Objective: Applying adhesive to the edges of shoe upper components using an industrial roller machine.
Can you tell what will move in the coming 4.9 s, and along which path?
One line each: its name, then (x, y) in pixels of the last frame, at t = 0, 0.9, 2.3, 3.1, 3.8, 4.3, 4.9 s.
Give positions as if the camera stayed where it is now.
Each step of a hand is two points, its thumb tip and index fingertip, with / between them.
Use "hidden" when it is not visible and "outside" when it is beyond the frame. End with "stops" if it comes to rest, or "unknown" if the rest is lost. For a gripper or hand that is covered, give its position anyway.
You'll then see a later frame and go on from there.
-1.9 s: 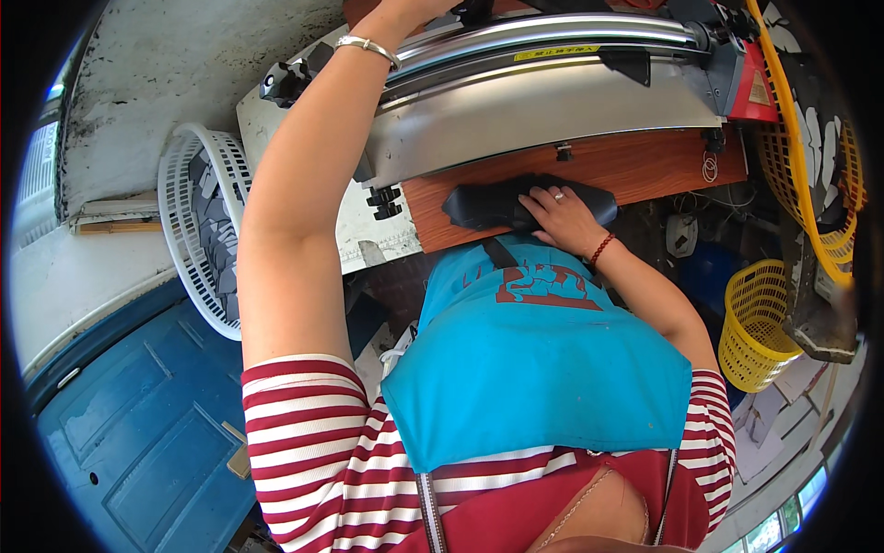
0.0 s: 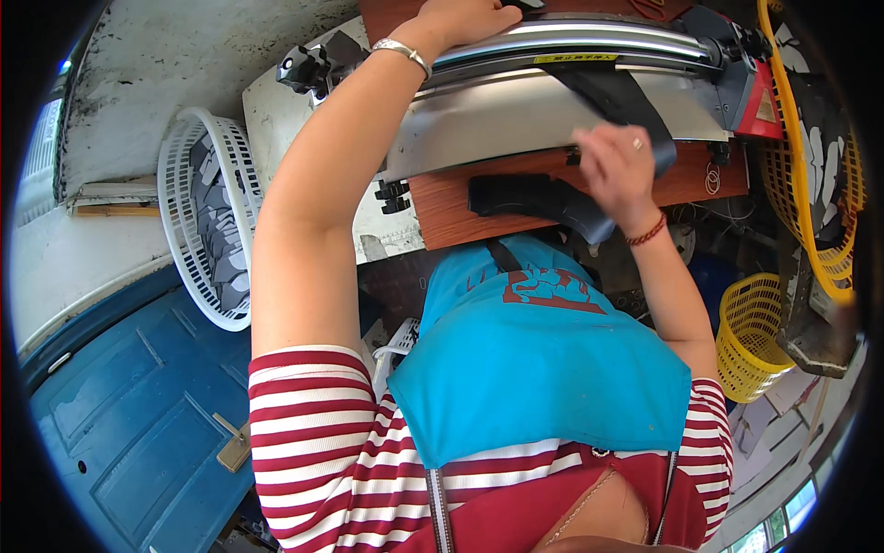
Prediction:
black and grey shoe upper piece: (539, 198) (596, 100) hidden hidden hidden hidden hidden
small bunch of shoe upper pieces: (525, 6) outside (128, 127) hidden hidden hidden hidden
thick stack of shoe upper pieces: hidden hidden hidden (800, 151) (790, 149) (790, 135) (796, 141)
left hand: (509, 18)/(492, 21) (495, 5)/(494, 6) (118, 154)/(111, 158) outside (774, 161)/(768, 148) (779, 154)/(773, 145) (795, 146)/(794, 146)
right hand: (585, 152)/(577, 134) (634, 151)/(629, 136) (568, 193)/(558, 182) (822, 167)/(829, 165) (808, 172)/(816, 173) (792, 157)/(805, 147) (793, 154)/(791, 157)

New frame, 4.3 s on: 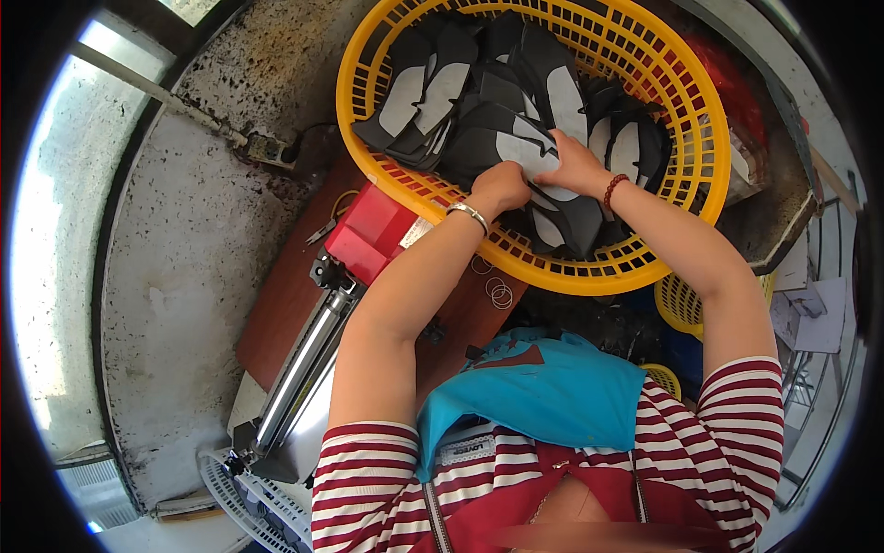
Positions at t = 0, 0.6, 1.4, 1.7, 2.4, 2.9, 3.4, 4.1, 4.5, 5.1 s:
thick stack of shoe upper pieces: (522, 152) (531, 149) (535, 134) (536, 138) (536, 129) (469, 84) (530, 133) (516, 116) (499, 114) (446, 103)
left hand: (525, 194)/(518, 190) (526, 165)/(526, 166) (510, 136)/(488, 146) (520, 131)/(505, 142) (506, 127)/(477, 114) (472, 63)/(472, 66) (524, 137)/(479, 136) (522, 110)/(517, 118) (503, 109)/(504, 111) (454, 91)/(447, 85)
right hand: (534, 180)/(546, 134) (532, 175)/(544, 167) (549, 124)/(570, 116) (549, 126)/(569, 123) (562, 129)/(575, 128) (561, 127)/(582, 125) (560, 113)/(583, 130) (543, 91)/(559, 98) (526, 78)/(533, 76) (468, 51)/(473, 49)

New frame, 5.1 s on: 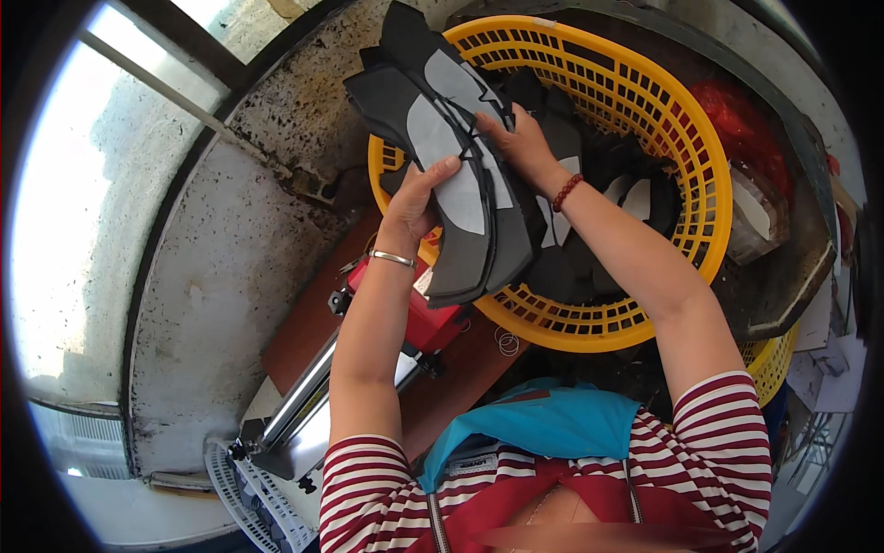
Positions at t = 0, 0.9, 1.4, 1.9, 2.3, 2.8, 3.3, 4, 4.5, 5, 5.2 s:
thick stack of shoe upper pieces: (456, 163) (315, 501) (322, 518) (350, 496) (367, 502) (375, 506) (373, 507) (400, 497) (383, 477) (395, 460) (392, 459)
left hand: (454, 157)/(457, 147) (327, 514)/(321, 466) (344, 540)/(322, 508) (361, 513)/(340, 487) (379, 520)/(374, 491) (373, 514)/(375, 494) (381, 529)/(371, 496) (396, 527)/(358, 491) (380, 479)/(378, 471) (411, 461)/(410, 450) (412, 462)/(408, 450)
right hand: (471, 117)/(484, 111) (349, 492)/(347, 478) (344, 510)/(332, 479) (385, 479)/(385, 477) (389, 497)/(390, 490) (403, 483)/(402, 480) (397, 503)/(391, 497) (403, 495)/(395, 485) (396, 466)/(386, 457) (397, 438)/(408, 426) (410, 450)/(407, 421)

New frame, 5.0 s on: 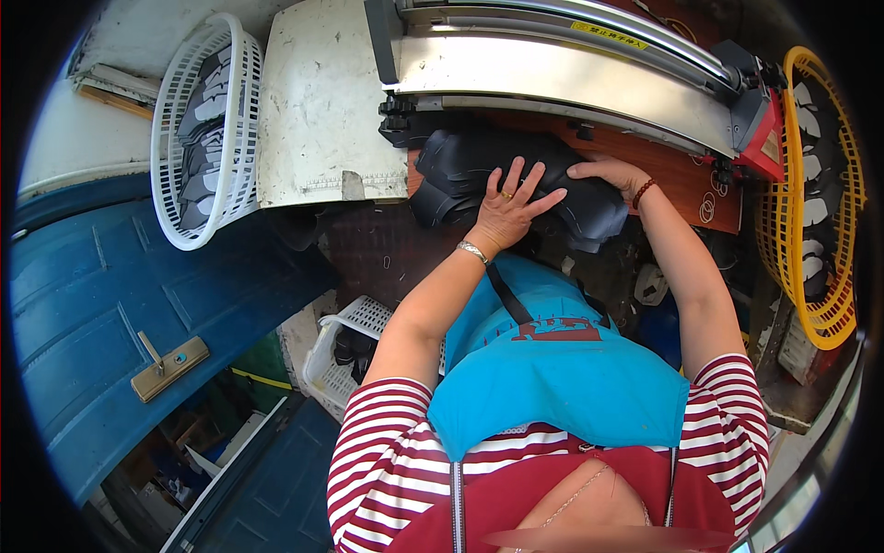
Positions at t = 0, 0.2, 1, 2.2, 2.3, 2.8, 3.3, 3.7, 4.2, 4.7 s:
thick stack of shoe upper pieces: (518, 187) (513, 182) (520, 169) (518, 160) stops
black and grey shoe upper piece: hidden hidden hidden (586, 93) (582, 73) (662, 73) hidden hidden hidden hidden
black and grey shoe upper piece: hidden hidden hidden hidden hidden hidden (579, 76) (665, 87) hidden hidden
black and grey shoe upper piece: hidden hidden hidden hidden hidden hidden hidden hidden (519, 170) (623, 73)
left hand: (520, 203)/(563, 194) (522, 206)/(563, 193) (512, 178)/(508, 133) outside outside outside outside outside outside outside/(525, 1)
right hand: (568, 168)/(560, 166) (566, 194)/(558, 160) (573, 211)/(554, 160) (640, 145)/(642, 133) (635, 115)/(635, 105) (557, 202)/(553, 178) (636, 122)/(634, 109) (539, 203)/(532, 173) (544, 198)/(543, 187) (599, 94)/(600, 82)

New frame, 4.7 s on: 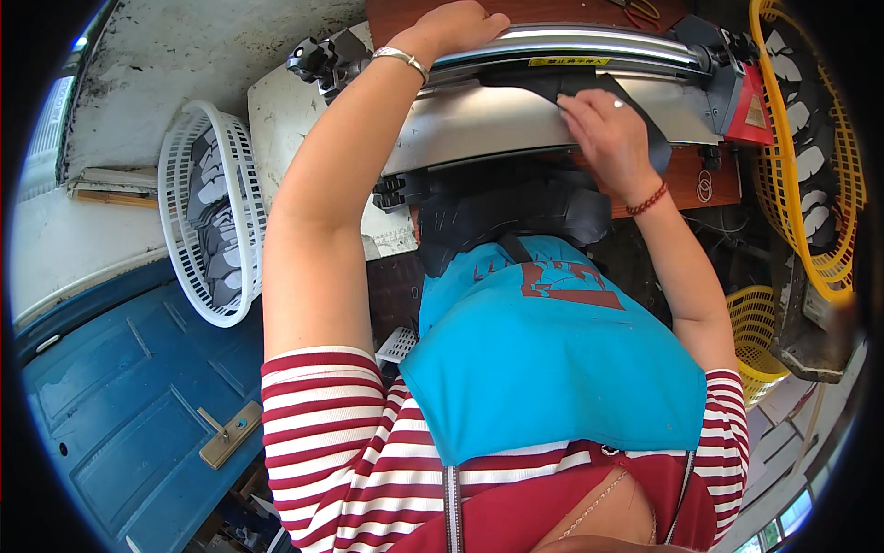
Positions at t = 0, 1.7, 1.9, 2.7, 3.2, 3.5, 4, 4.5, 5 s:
black and grey shoe upper piece: hidden (499, 214) (544, 131) (579, 0) hidden hidden hidden hidden hidden
black and grey shoe upper piece: hidden hidden hidden hidden (506, 184) (546, 89) (622, 75) hidden hidden
black and grey shoe upper piece: hidden hidden hidden hidden hidden hidden hidden (547, 93) (628, 81)
small bunch of shoe upper pieces: hidden (466, 17) (467, 14) (472, 2) outside (474, 3) (468, 9) outside outside
left hand: (497, 26)/(477, 32) outside (464, 14)/(474, 12) outside (449, 2)/(457, 4) (491, 23)/(476, 34) outside (472, 18)/(471, 21) outside
right hand: (569, 122)/(566, 111) (534, 230)/(528, 221) (602, 169)/(597, 159) (530, 226)/(523, 216) (580, 204)/(579, 199) (572, 128)/(572, 117) (522, 199)/(514, 189) (598, 130)/(588, 118) (525, 207)/(520, 195)

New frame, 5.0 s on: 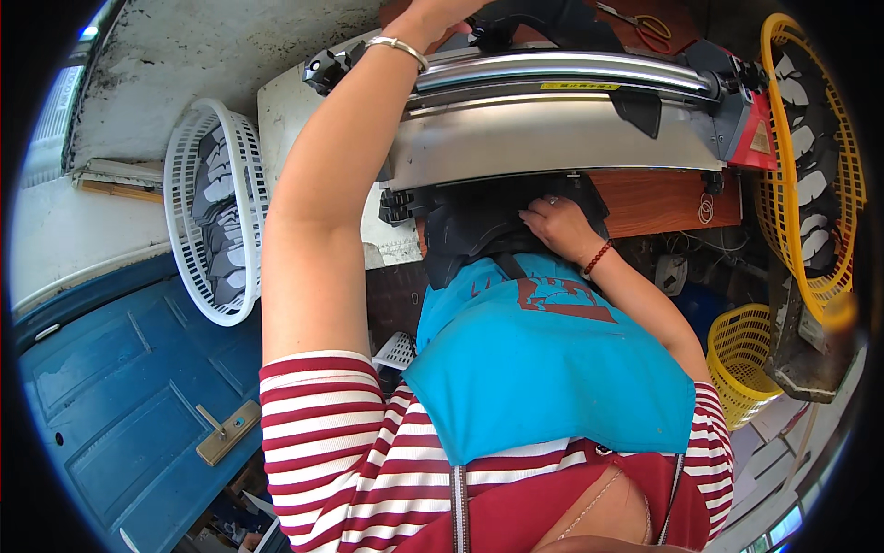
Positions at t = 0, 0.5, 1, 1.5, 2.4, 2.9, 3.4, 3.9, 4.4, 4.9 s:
black and grey shoe upper piece: hidden (562, 125) (638, 113) hidden hidden hidden hidden hidden hidden hidden
small bunch of shoe upper pieces: (518, 24) outside (529, 7) outside (198, 225) hidden hidden hidden hidden hidden
black and grey shoe upper piece: hidden hidden hidden hidden (532, 207) (586, 105) (595, 91) (590, 62) (585, 42) (583, 47)
left hand: outside (489, 4)/(501, 4) (502, 1)/(497, 0) outside (238, 128)/(236, 114) (514, 47)/(497, 49) outside (533, 25)/(532, 21) (519, 44)/(527, 32) (517, 47)/(539, 41)
right hand: (529, 225)/(524, 213) (612, 171)/(605, 155) (536, 226)/(526, 206) (533, 221)/(527, 213) (582, 226)/(573, 219) (578, 154)/(570, 138) (507, 238)/(503, 229) (563, 229)/(556, 221) (593, 239)/(589, 226) (595, 238)/(590, 223)

